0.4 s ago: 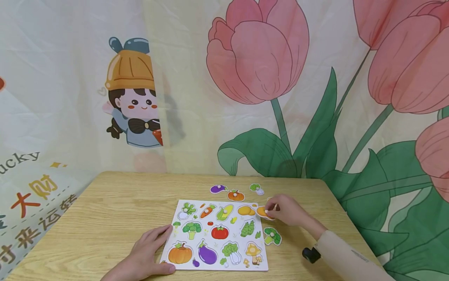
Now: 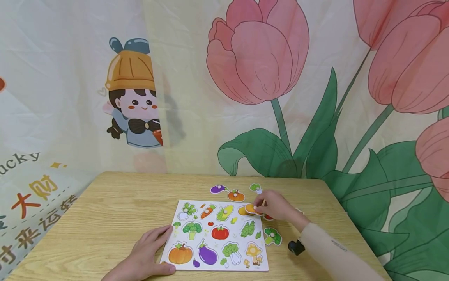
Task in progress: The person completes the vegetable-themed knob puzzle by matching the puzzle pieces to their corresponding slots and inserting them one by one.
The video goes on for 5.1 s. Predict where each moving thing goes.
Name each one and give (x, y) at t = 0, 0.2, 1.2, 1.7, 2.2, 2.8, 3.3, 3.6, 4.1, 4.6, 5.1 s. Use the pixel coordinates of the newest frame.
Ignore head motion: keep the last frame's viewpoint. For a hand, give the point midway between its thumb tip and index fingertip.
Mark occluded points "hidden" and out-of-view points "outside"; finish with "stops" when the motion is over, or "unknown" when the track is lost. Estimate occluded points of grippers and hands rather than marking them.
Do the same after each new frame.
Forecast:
right hand: (243, 208) (240, 207) (234, 209) (234, 209) (234, 209) (234, 209) (243, 212) (253, 215) (258, 226) (259, 231) (258, 233)

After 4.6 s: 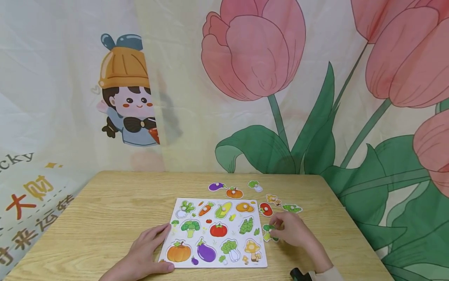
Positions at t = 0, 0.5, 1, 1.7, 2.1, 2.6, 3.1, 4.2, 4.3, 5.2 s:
green broccoli puzzle piece: (269, 233) (269, 232) (269, 232) (268, 229) (256, 228) (234, 228) (213, 227) (190, 227) stops
right hand: (257, 228) (256, 230) (257, 230) (256, 226) (243, 225) (222, 225) (203, 224) (183, 223) (182, 224) (179, 224)

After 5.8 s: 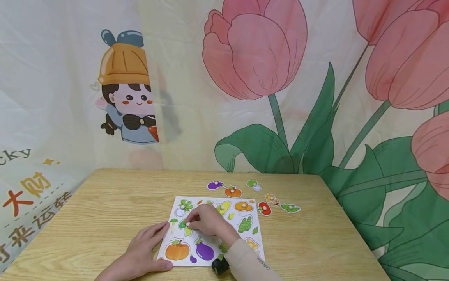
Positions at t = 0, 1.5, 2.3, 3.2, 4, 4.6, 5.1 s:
red tomato puzzle piece: (265, 208) (265, 208) (265, 208) (265, 209) (265, 211) (251, 216) (236, 220)
right hand: (177, 223) (198, 218) (249, 202) (252, 208) (252, 208) (238, 213) (225, 219)

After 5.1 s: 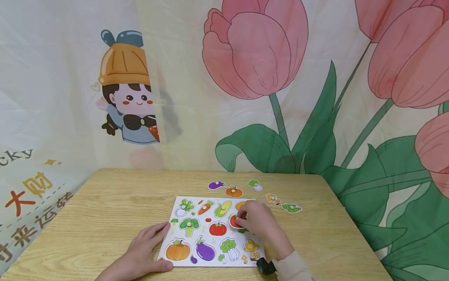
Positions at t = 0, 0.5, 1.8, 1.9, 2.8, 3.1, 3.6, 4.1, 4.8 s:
red tomato puzzle piece: (237, 221) (225, 225) (216, 228) stops
right hand: (226, 219) (214, 221) (204, 225) (204, 225) (205, 226) (205, 226) (205, 226) (205, 226) (208, 222)

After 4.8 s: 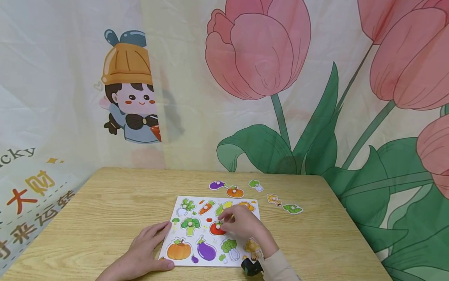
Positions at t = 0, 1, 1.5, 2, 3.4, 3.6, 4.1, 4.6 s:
green pea pod puzzle piece: (293, 208) (293, 208) (293, 208) (290, 208) (272, 213) (266, 218) (253, 225) (248, 227)
right hand: (209, 222) (246, 202) (274, 201) (279, 204) (259, 210) (253, 213) (241, 220) (235, 222)

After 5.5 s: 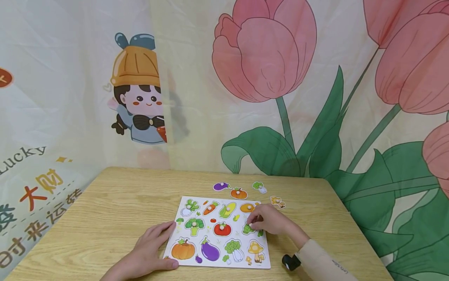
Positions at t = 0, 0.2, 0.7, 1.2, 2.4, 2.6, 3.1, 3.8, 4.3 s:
right hand: (238, 223) (238, 223) (237, 223) (237, 224) (237, 224) (238, 225) (238, 214) (229, 193) (226, 190)

